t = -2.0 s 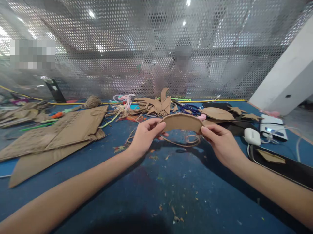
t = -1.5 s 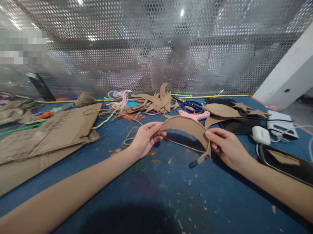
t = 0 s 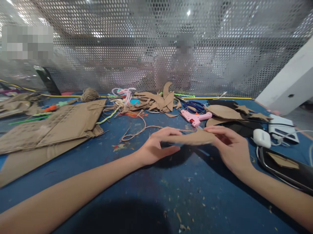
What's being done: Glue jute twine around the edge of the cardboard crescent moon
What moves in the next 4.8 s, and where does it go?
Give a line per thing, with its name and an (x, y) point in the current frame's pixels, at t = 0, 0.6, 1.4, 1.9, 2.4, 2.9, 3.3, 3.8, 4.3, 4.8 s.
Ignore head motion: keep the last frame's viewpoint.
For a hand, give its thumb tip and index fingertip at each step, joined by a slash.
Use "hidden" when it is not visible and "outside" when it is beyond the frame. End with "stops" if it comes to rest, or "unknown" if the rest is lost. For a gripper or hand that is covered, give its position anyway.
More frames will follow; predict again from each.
cardboard crescent moon: (192, 138) (204, 88) (172, 154) (172, 154) (172, 154) (177, 158) (177, 161) stops
length of jute twine: (147, 128) (197, 148) (143, 160) (134, 140) stops
pink hot glue gun: (195, 118) (195, 118) (195, 118) (192, 115) (238, 157) (225, 176) (216, 170) (215, 170) (216, 173) (218, 176)
left hand: (181, 149)/(184, 137) (191, 164)/(189, 174) (132, 166)/(133, 161) (170, 174)/(175, 169) (174, 169)/(173, 166) (175, 156)/(174, 159) stops
right hand: (207, 135)/(208, 132) (209, 122)/(211, 125) (196, 140)/(199, 141) (202, 117)/(195, 113) (230, 166)/(221, 164) (224, 184)/(236, 192) (219, 178)/(234, 190) (217, 179)/(228, 186) (216, 180)/(238, 191) (220, 184)/(236, 197)

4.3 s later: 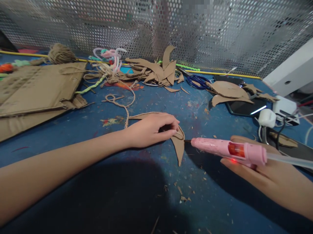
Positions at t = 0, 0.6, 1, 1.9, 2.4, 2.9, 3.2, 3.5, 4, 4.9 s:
cardboard crescent moon: (179, 139) (178, 139) (178, 139) (178, 139) (178, 139) (179, 139) (176, 132) (168, 137) (147, 134) (163, 94)
length of jute twine: (127, 114) (127, 114) (127, 114) (127, 114) (127, 114) (127, 113) (151, 147) (148, 147) (149, 147) (183, 105)
pink hot glue gun: (232, 150) (234, 154) (235, 159) (238, 171) (236, 156) (236, 147) (235, 143) (249, 144) stops
left hand: (175, 132)/(175, 135) (175, 132)/(175, 135) (175, 132)/(175, 135) (174, 133)/(175, 135) (174, 133)/(176, 136) (175, 134)/(174, 136) (174, 123)/(181, 122) (174, 129)/(171, 130) (162, 126)/(155, 125) (179, 90)/(152, 95)
right hand: (223, 158)/(243, 167) (226, 162)/(241, 173) (228, 169)/(238, 179) (231, 181)/(235, 185) unknown

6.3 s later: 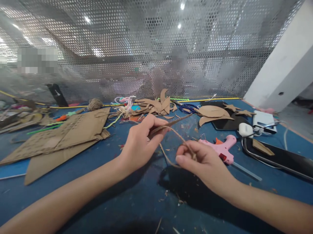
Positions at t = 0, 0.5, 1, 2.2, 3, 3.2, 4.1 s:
cardboard crescent moon: (164, 126) (173, 135) (176, 136) (171, 149) (171, 156) (172, 156) (139, 145)
length of jute twine: (182, 139) (187, 136) (188, 136) (186, 150) (188, 158) (188, 159) (169, 138)
left hand: (164, 130)/(166, 129) (173, 139)/(170, 137) (170, 139)/(170, 139) (178, 150)/(178, 152) (181, 157)/(182, 160) (184, 163)/(184, 159) (158, 143)/(158, 146)
right hand: (173, 159)/(178, 161) (198, 138)/(199, 144) (198, 136)/(196, 141) (195, 149)/(193, 152) (196, 158)/(192, 160) (193, 159)/(191, 160) (220, 132)/(211, 131)

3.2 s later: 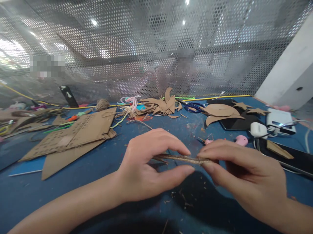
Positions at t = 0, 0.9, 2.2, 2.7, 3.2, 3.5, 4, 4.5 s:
cardboard crescent moon: (179, 158) (144, 146) (140, 147) (135, 144) (136, 142) (135, 142) (144, 153) (146, 151)
length of jute twine: (197, 161) (176, 139) (177, 160) (174, 158) (175, 155) (173, 152) (174, 146) (179, 139)
pink hot glue gun: (230, 141) (230, 141) (183, 115) (184, 116) (187, 118) stops
left hand: (192, 166)/(192, 161) (164, 144)/(164, 148) (166, 170)/(168, 169) (165, 162)/(166, 159) (166, 157)/(168, 155) (164, 154)/(165, 154) (154, 150)/(156, 151) (157, 147)/(158, 148)
right hand: (202, 161)/(199, 163) (231, 132)/(221, 131) (180, 121)/(184, 120) (191, 129)/(195, 122) (197, 129)/(198, 126) (195, 137)/(195, 133) (189, 152)/(191, 160) (198, 133)/(193, 131)

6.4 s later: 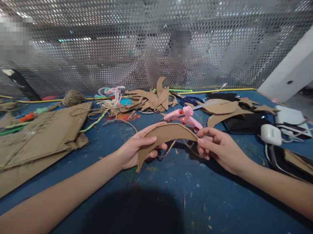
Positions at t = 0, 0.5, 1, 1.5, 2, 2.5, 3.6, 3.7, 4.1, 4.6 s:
cardboard crescent moon: (164, 133) (163, 131) (149, 117) (116, 110) (177, 188) outside stops
length of jute twine: (188, 146) (195, 149) (190, 148) (210, 171) (222, 184) (208, 168) (177, 152) (179, 148) (182, 145) (182, 145)
left hand: (158, 140)/(166, 124) (157, 138)/(163, 126) (140, 127)/(144, 121) (107, 122)/(105, 107) (153, 213)/(166, 207) (193, 167)/(192, 160) (137, 149)/(134, 150) (136, 146)/(134, 147) (134, 144)/(137, 139) (135, 145)/(137, 141)
right hand: (197, 139)/(198, 138) (208, 127)/(201, 134) (199, 157)/(208, 162) (266, 173)/(232, 171) (294, 182)/(307, 204) (229, 180)/(234, 176) (219, 154)/(222, 156) (223, 149)/(224, 152) (226, 152)/(218, 140) (225, 157)/(220, 149)

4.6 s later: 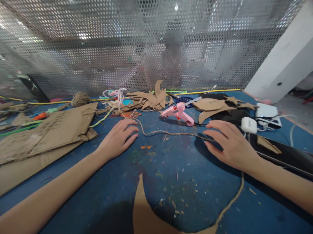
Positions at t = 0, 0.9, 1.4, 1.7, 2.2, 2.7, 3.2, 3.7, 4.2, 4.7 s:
cardboard crescent moon: (153, 224) (153, 224) (160, 194) (164, 177) (170, 151) (176, 156) (177, 162) (179, 167) (178, 163) (179, 169)
length of jute twine: (175, 134) (175, 134) (175, 134) (186, 136) (224, 141) (206, 128) (207, 131) (207, 132) (207, 132) (204, 134)
left hand: (137, 135)/(138, 133) (143, 147)/(145, 146) unknown
right hand: (208, 141)/(204, 135) (202, 156)/(200, 157) (202, 156)/(199, 157) (201, 175)/(199, 175) (198, 137)/(197, 139) (183, 144)/(187, 147) (182, 145)/(187, 152) (181, 144)/(188, 155) (183, 144)/(190, 154) (181, 151)/(187, 161)

